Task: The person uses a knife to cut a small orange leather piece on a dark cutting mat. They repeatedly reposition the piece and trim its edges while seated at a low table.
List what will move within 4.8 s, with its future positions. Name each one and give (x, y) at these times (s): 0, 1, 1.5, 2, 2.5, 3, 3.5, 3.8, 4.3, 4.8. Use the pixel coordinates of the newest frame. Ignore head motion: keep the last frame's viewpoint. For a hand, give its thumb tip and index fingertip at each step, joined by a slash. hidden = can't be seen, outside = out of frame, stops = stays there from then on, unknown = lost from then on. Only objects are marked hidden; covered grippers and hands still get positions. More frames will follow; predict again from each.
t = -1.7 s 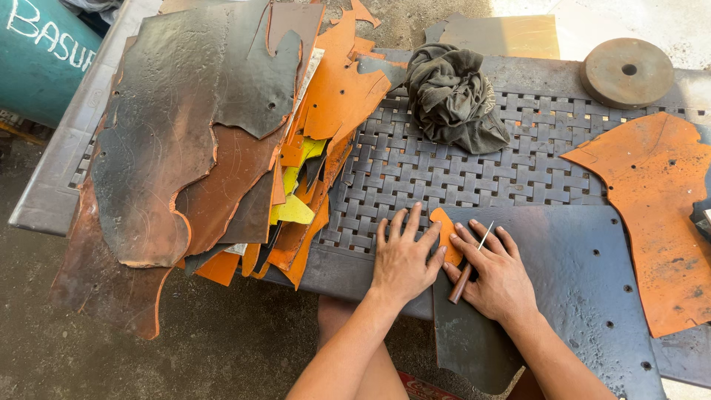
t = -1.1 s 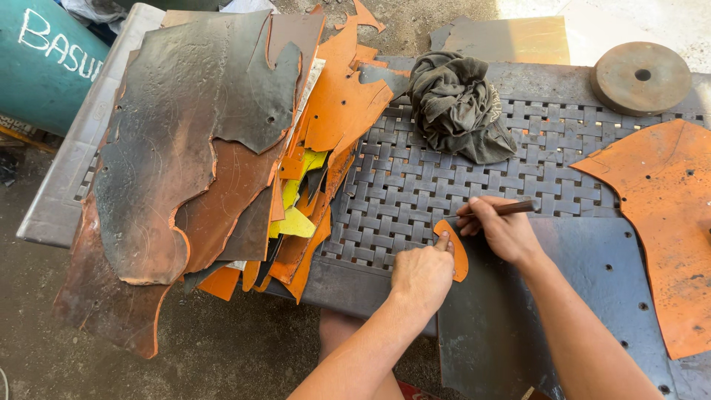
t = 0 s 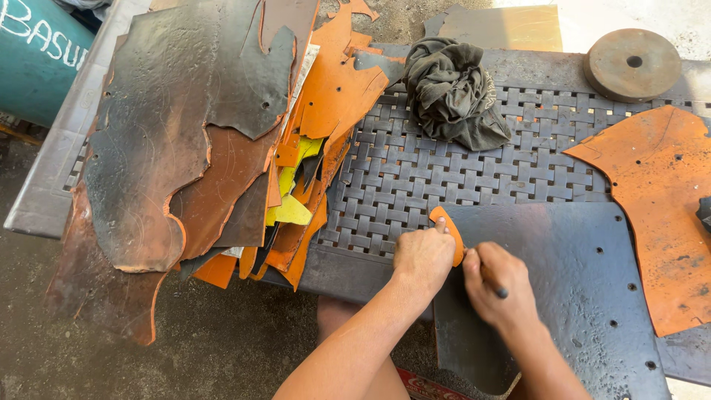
small curved orange template piece: (452, 233) (442, 228) (437, 225) (447, 246) (448, 251) (450, 234) (448, 235) (448, 234) (448, 265) (463, 280)
thin knife with brown wooden handle: (489, 278) (473, 298) (584, 272) (441, 207) (429, 205) (433, 173) (432, 167) (441, 160) (553, 235) (560, 282)
dark sheet with holes along one edge: (541, 293) (541, 293) (541, 293) (541, 293) (541, 293) (541, 293) (541, 293) (541, 293) (541, 293) (546, 308)
left hand: (437, 252)/(436, 245) (446, 248)/(447, 245) (470, 258)/(470, 252) (480, 262)/(473, 261) (480, 263)/(472, 260) (483, 261)/(476, 258) (480, 272)/(475, 267) (480, 261)/(469, 255) (458, 298)/(448, 280) (436, 273)/(457, 255)
right hand: (472, 253)/(479, 263) (451, 274)/(448, 278) (546, 233)/(532, 236) (421, 219)/(434, 229) (418, 220)/(433, 223) (412, 178)/(430, 191) (412, 175)/(432, 190) (421, 167)/(437, 184) (524, 218)/(518, 220) (536, 266)/(529, 255)

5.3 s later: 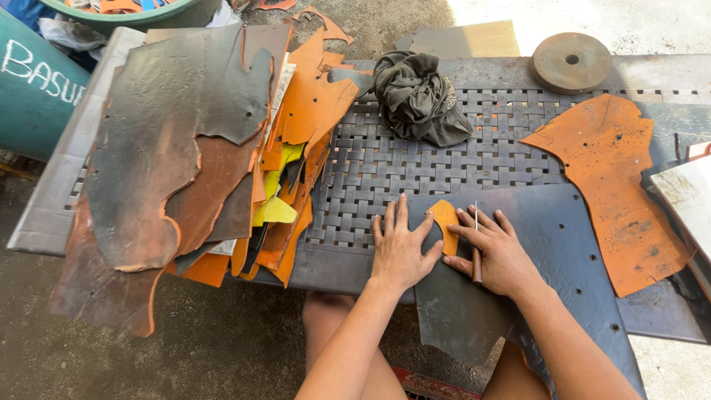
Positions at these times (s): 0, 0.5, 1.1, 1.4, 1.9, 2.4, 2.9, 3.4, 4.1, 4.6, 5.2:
small curved orange template piece: (447, 226) (449, 214) (448, 213) (447, 214) (447, 213) (446, 215) (450, 215) (451, 214) (451, 212) (449, 213) (446, 215)
thin knife with brown wooden handle: (477, 246) (476, 241) (477, 239) (477, 240) (476, 240) (475, 240) (518, 209) (489, 172) (485, 256) (459, 291) (470, 282)
left hand: (440, 244)/(431, 212) (440, 234)/(438, 209) (438, 234)/(436, 208) (427, 232)/(436, 205) (426, 231)/(435, 206) (441, 235)/(434, 209) (432, 237)/(441, 215) (435, 237)/(443, 212) (440, 232)/(442, 219) (447, 232)/(449, 228) (452, 229)/(455, 224)
right hand: (447, 260)/(451, 226) (447, 245)/(454, 220) (446, 246)/(453, 219) (449, 245)/(454, 220) (446, 247)/(452, 221) (446, 247)/(451, 222) (485, 192)/(473, 198) (467, 165)/(462, 183) (468, 234)/(473, 251) (444, 270)/(444, 259) (452, 262)/(452, 255)

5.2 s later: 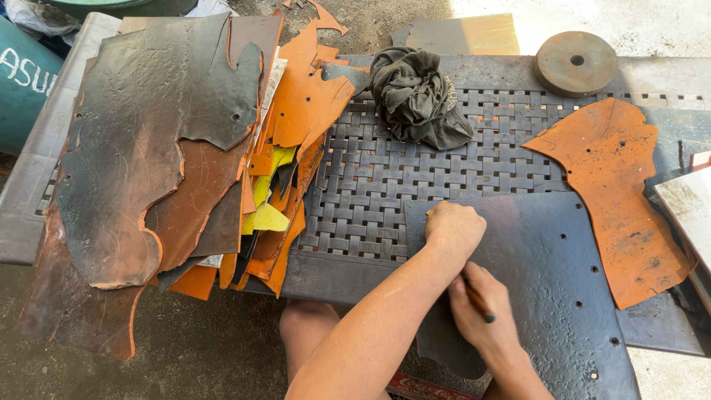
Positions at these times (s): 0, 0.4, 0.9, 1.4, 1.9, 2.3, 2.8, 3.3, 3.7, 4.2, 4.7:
small curved orange template piece: (448, 223) (446, 224) (446, 238) (451, 246) (452, 227) (450, 228) (450, 227) (448, 247) (454, 286) (461, 272) (483, 228)
thin knife with brown wooden handle: (475, 298) (540, 199) (447, 196) (422, 209) (449, 169) (451, 169) (451, 169) (544, 247) (557, 304) (516, 317) (513, 257)
left hand: (455, 239)/(458, 233) (477, 249)/(471, 244) (473, 260)/(467, 251) (481, 255)/(470, 251) (470, 261)/(468, 261) (469, 259)/(464, 261) (472, 255)/(462, 256) (466, 287)/(459, 283) (424, 303)/(438, 263) (458, 297)/(448, 261) (473, 248)/(474, 217)
right hand: (456, 276)/(456, 268) (507, 178)/(496, 196) (426, 206)/(439, 221) (415, 218)/(432, 216) (427, 167)/(436, 184) (430, 169)/(439, 187) (429, 170)/(439, 187) (511, 232)/(518, 234) (537, 285)/(532, 274) (502, 309)/(491, 285) (489, 258)/(497, 229)

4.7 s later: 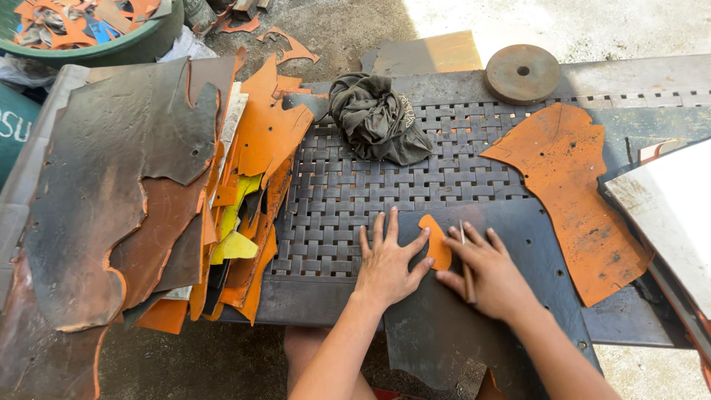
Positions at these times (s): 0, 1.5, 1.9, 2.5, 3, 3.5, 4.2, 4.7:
small curved orange template piece: (438, 241) (440, 235) (440, 235) (445, 234) (447, 233) (447, 234) (444, 240) (453, 250)
thin knife with brown wooden handle: (467, 267) (464, 266) (463, 263) (480, 243) (486, 206) (484, 219) (485, 296) (475, 290)
left hand: (430, 261)/(429, 231) (424, 248)/(432, 223) (418, 250)/(432, 223) (438, 250)/(441, 230) (434, 250)/(444, 225) (434, 244)/(442, 221) (436, 254)/(430, 247) (442, 244)/(442, 240)
right hand: (444, 270)/(450, 241) (443, 263)/(446, 240) (443, 263)/(446, 241) (462, 244)/(464, 234) (462, 195)/(450, 207) (461, 209)/(455, 220) (467, 273)/(456, 272) (450, 268)/(447, 272)

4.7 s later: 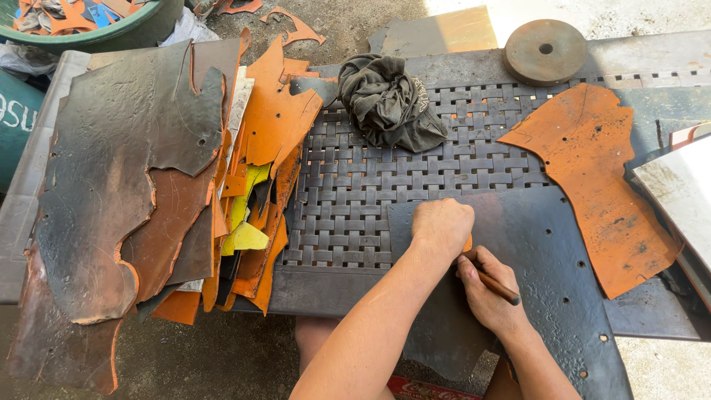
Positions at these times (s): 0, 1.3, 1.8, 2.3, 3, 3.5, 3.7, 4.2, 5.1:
small curved orange template piece: (465, 240) (449, 237) (448, 234) (446, 225) (425, 278) (431, 284) (428, 276) (460, 233) (462, 226)
thin knife with brown wooden handle: (489, 281) (447, 198) (429, 187) (437, 165) (545, 261) (494, 253) (526, 248) (500, 259) (502, 255)
dark sheet with holes along one edge: (498, 281) (498, 281) (498, 281) (498, 281) (495, 285) (494, 289) (494, 289) (482, 292) (485, 288)
left hand: (455, 234)/(454, 230) (492, 255)/(479, 244) (481, 254)/(475, 249) (476, 257)/(470, 248) (430, 305)/(421, 281) (405, 283)/(426, 266) (416, 291)/(410, 263) (463, 259)/(446, 228) (462, 251)/(449, 222)
right hand: (463, 260)/(460, 263) (423, 210)/(438, 225) (400, 193)/(418, 194) (416, 169)/(437, 184) (523, 246)/(534, 235) (478, 246)/(490, 237) (510, 234)/(506, 223) (467, 271)/(468, 233) (469, 262)/(472, 234)

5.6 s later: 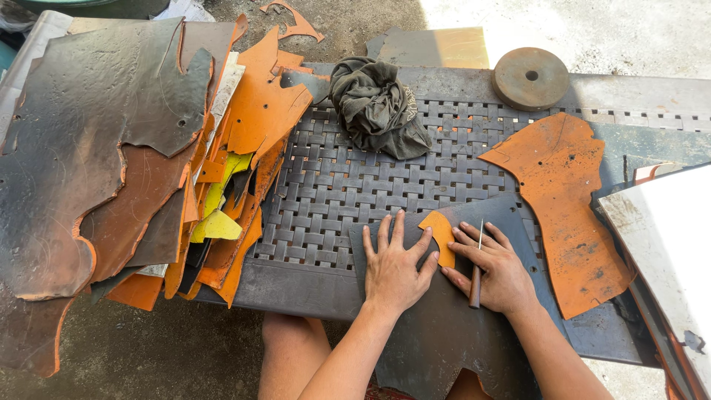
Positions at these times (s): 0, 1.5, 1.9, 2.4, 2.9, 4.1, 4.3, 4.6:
small curved orange template piece: (442, 236) (440, 236) (441, 236) (441, 236) (444, 233) (445, 230) (442, 231) (451, 261)
thin knife with brown wooden handle: (478, 268) (477, 269) (478, 269) (478, 270) (486, 189) (489, 279) (520, 296) (469, 317)
left hand: (434, 256)/(431, 233) (421, 254)/(429, 229) (421, 254)/(428, 230) (442, 259)/(434, 234) (436, 271)/(438, 244) (437, 262)/(437, 237) (443, 253)/(440, 254) (447, 244)/(448, 243)
right hand: (444, 272)/(452, 245) (442, 275)/(450, 247) (442, 275)/(450, 246) (446, 275)/(451, 249) (468, 176)/(458, 197) (474, 258)/(473, 269) (501, 267)/(482, 278) (452, 292)/(448, 284)

